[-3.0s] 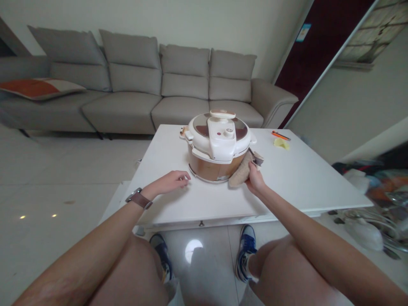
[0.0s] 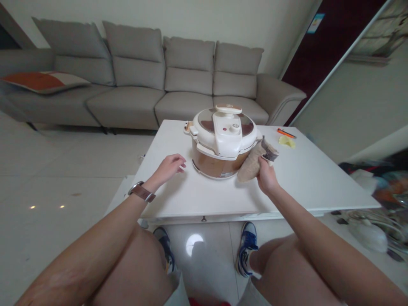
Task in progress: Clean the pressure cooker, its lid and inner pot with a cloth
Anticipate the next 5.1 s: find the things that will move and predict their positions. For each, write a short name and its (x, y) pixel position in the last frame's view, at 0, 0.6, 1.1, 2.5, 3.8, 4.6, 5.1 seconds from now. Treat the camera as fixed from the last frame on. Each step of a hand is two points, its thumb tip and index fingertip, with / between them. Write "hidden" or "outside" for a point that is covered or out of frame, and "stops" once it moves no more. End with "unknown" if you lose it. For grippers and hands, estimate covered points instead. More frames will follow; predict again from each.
beige patterned cloth: (254, 161) (251, 164) (251, 165) (217, 194) (261, 125) (211, 133) (203, 170)
left hand: (184, 162)/(186, 163) (186, 163)/(188, 164) (187, 163)/(188, 164) (192, 166)/(194, 168) (201, 167)/(203, 169) (182, 162)/(183, 165) (171, 161)/(173, 163)
right hand: (259, 156)/(257, 153) (256, 158)/(254, 157) (256, 158)/(254, 158) (229, 177)/(219, 179) (258, 131)/(255, 125) (203, 161)/(202, 155) (202, 183)/(199, 181)

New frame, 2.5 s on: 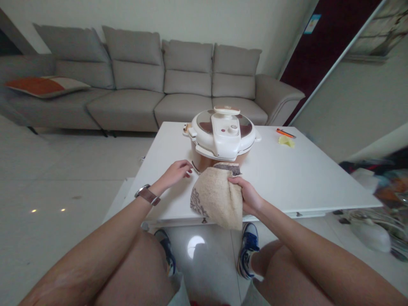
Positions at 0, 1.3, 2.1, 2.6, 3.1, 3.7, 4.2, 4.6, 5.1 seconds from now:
beige patterned cloth: (217, 196) (259, 126) (209, 135) (202, 172) (231, 182) (269, 156) (269, 161) (263, 160) (255, 160)
white and brown pressure cooker: (222, 140) (222, 140) (222, 140) (222, 140) (222, 140) (222, 140) (221, 145) (220, 145) (211, 151)
left hand: (191, 167)/(193, 170) (200, 168)/(202, 171) (181, 164)/(183, 167) (170, 162)/(172, 165) (179, 163)/(180, 166) (203, 158)/(206, 159) (209, 157)/(211, 160) (206, 153)/(207, 159) (180, 151)/(176, 154)
right hand: (228, 179)/(218, 181) (256, 132)/(253, 126) (202, 162)/(200, 156) (201, 184)/(198, 182) (241, 190)/(236, 191) (278, 158)/(275, 160) (281, 156)/(281, 155) (275, 154)/(275, 153) (263, 149)/(256, 147)

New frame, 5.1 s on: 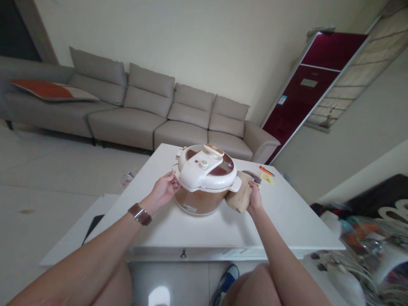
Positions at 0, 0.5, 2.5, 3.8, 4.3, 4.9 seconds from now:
beige patterned cloth: (242, 191) (239, 183) (254, 175) (217, 185) (165, 158) (199, 155)
white and brown pressure cooker: (205, 178) (199, 179) (217, 181) (210, 176) stops
left hand: (178, 174)/(175, 176) (167, 168)/(170, 175) (195, 180)/(188, 161) (196, 204)/(213, 202) (154, 160)/(164, 156) (199, 174)/(204, 159)
right hand: (248, 182)/(243, 180) (245, 180)/(243, 178) (249, 181)/(247, 177) (241, 172)/(229, 170) (223, 178)/(222, 175) (238, 179)/(238, 178)

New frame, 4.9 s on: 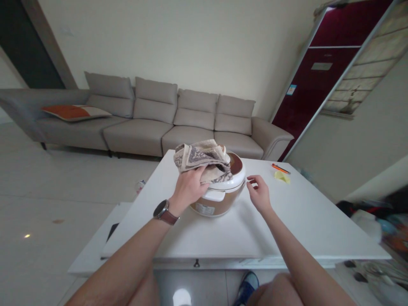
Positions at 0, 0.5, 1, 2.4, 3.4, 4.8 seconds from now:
beige patterned cloth: (203, 160) (214, 166) (215, 148) (211, 169) (184, 173) (220, 192)
left hand: (205, 180)/(208, 164) (214, 184)/(219, 173) (221, 160)/(224, 152) (208, 193)/(219, 178) (189, 184)/(191, 175) (219, 221)/(226, 208)
right hand: (248, 182)/(247, 180) (249, 185)/(247, 183) (249, 186)/(247, 186) (245, 189)/(245, 191) (249, 191)/(248, 190) (248, 194)/(248, 194)

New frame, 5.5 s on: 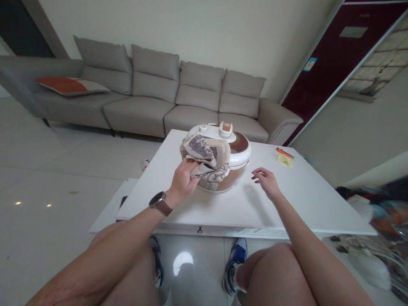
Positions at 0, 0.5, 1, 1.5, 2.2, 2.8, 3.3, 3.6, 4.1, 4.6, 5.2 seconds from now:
beige patterned cloth: (207, 158) (182, 160) (196, 154) (188, 162) (196, 176) (198, 181) (184, 162) (185, 164) (194, 176) (212, 194) (238, 221)
left hand: (201, 176)/(207, 170) (179, 156)/(186, 156) (201, 170)/(206, 166) (193, 166)/(198, 163) (205, 181)/(209, 177) (204, 182)/(208, 177) (188, 164)/(192, 160) (187, 164)/(191, 160) (202, 181)/(206, 174) unknown
right hand: (254, 174)/(253, 174) (254, 174)/(254, 175) (251, 173)/(250, 174) (250, 173)/(251, 175) (250, 173)/(250, 175) (250, 174)/(250, 176) (252, 175)/(252, 177) (251, 175)/(251, 177) (249, 175)/(249, 177) (246, 175)/(247, 177) (249, 183)/(242, 192)

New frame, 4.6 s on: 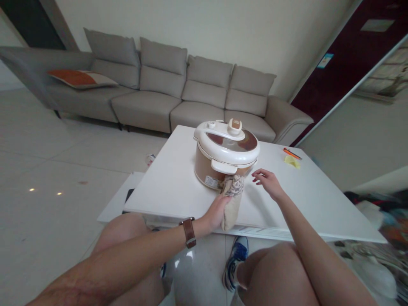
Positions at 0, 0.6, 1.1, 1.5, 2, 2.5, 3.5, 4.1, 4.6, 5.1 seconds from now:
beige patterned cloth: (218, 192) (244, 220) (238, 219) (242, 189) (232, 177) (233, 182) (255, 143) (249, 151) (243, 163) (245, 165)
right hand: (253, 174)/(253, 177) (256, 183)/(248, 192) (265, 181)/(248, 190) (286, 175)/(263, 176) (274, 179)/(240, 179) (257, 183)/(250, 182) (249, 157)/(247, 144) (242, 167)/(240, 153) (238, 178)/(236, 163) (238, 182)/(238, 169)

